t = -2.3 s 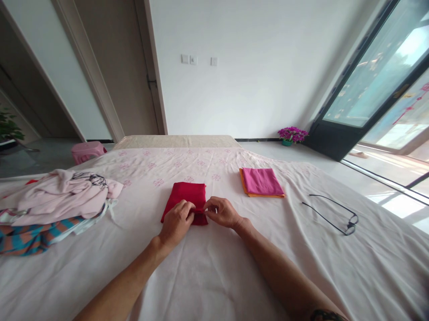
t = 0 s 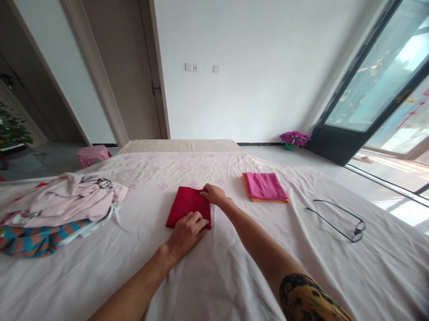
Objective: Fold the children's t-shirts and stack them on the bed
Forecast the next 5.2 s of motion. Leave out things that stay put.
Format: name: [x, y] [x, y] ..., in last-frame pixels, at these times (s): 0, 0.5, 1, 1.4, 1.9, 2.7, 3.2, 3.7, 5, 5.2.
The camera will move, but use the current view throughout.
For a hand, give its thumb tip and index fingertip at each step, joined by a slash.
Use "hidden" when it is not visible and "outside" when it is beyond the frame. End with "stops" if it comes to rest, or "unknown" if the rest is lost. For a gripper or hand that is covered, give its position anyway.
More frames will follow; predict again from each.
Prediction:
red t-shirt: [190, 204] [190, 204] [189, 204] [189, 204] [236, 186] [267, 179] [266, 181] [266, 183] [261, 185] [260, 185]
left hand: [207, 229]/[209, 224] [202, 225]/[206, 223] [200, 225]/[203, 223] [200, 225]/[204, 224] [194, 223]/[204, 219] [196, 224]/[205, 223] [195, 224]/[204, 224] [196, 224]/[204, 224] [191, 225]/[199, 226] [191, 224]/[199, 225]
right hand: [200, 194]/[203, 192] [201, 193]/[203, 196] [197, 196]/[199, 198] [197, 203]/[197, 198] [239, 177]/[237, 172] [271, 174]/[268, 170] [270, 175]/[267, 170] [275, 175]/[277, 169] [256, 175]/[255, 172] [257, 176]/[256, 173]

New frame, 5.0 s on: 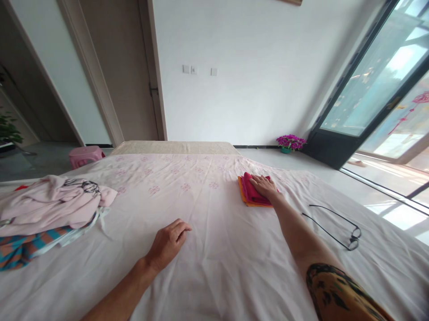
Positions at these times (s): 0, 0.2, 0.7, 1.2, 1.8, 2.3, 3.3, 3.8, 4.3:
light pink t-shirt: [55, 202] [55, 202] [55, 202] [55, 202] [68, 198] [168, 220] [168, 217] [170, 215] [174, 216]
left hand: [181, 232]/[190, 233] [181, 232]/[189, 233] [182, 230]/[188, 231] [138, 209]/[146, 204] [51, 187]/[43, 190] [145, 209]/[150, 199] [147, 227]/[148, 229] [142, 226]/[145, 221] [151, 229]/[149, 227]
right hand: [252, 179]/[250, 176] [252, 181]/[251, 177] [212, 196]/[212, 188] [195, 215]/[194, 203] [195, 214]/[194, 204] [203, 205]/[199, 200] [186, 237]/[179, 226] [205, 208]/[202, 208] unknown

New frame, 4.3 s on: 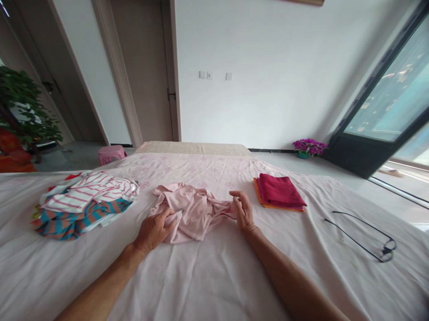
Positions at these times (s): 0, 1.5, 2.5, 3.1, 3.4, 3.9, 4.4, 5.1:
light pink t-shirt: [192, 210] [203, 210] [201, 211] [200, 212] [200, 211] [200, 212] [199, 213] [196, 215]
left hand: [176, 219]/[173, 217] [169, 217]/[173, 219] [161, 210]/[159, 211] [163, 208]/[162, 210] [164, 206]/[162, 208] [164, 211]/[165, 200] [166, 213]/[168, 203] [160, 207]/[163, 193]

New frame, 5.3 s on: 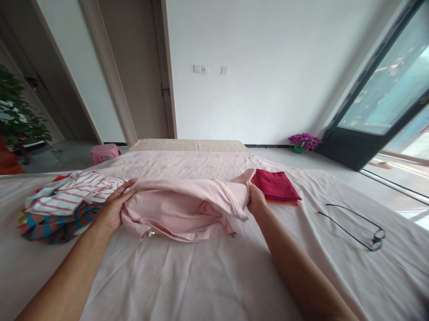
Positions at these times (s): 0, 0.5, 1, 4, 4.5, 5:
light pink t-shirt: [186, 205] [186, 213] [182, 206] [183, 203] [180, 212] [178, 212]
left hand: [137, 191]/[135, 180] [172, 252]/[184, 241] [118, 200]/[121, 197] [137, 210]/[141, 215] [120, 235]/[126, 226] unknown
right hand: [244, 184]/[245, 184] [232, 196]/[235, 183] [239, 187]/[239, 180] [237, 193]/[237, 197] [250, 215]/[244, 208] [227, 208]/[222, 200]

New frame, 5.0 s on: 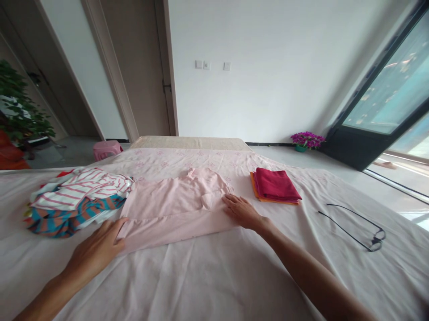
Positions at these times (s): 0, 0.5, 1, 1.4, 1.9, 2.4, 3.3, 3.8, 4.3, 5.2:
light pink t-shirt: [178, 210] [179, 208] [182, 207] [186, 209] [184, 208] [178, 213] [180, 214] [181, 218] [180, 219] [187, 216]
right hand: [227, 207]/[222, 199] [218, 196]/[217, 194] [211, 198]/[211, 187] [219, 177]/[217, 177] [206, 172]/[202, 173] [202, 189]/[205, 180] [219, 188]/[217, 182] [231, 206]/[232, 204] [244, 226]/[240, 223] [229, 187]/[229, 186]

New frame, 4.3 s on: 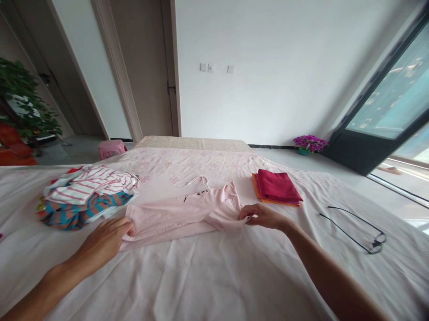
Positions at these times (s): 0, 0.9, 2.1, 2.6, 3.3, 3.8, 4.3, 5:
left hand: [116, 239]/[130, 238] [160, 216]/[162, 203] [201, 208]/[207, 206] [199, 207]/[203, 211] [207, 217]/[213, 215] [207, 223]/[218, 226] [213, 239]/[222, 228] [192, 216]/[193, 203]
right hand: [246, 224]/[241, 222] [231, 187]/[232, 186] [234, 201]/[228, 193] [236, 194]/[229, 184] [238, 201]/[236, 197] [245, 211]/[239, 206] [243, 207]/[244, 197] [217, 200]/[222, 188]

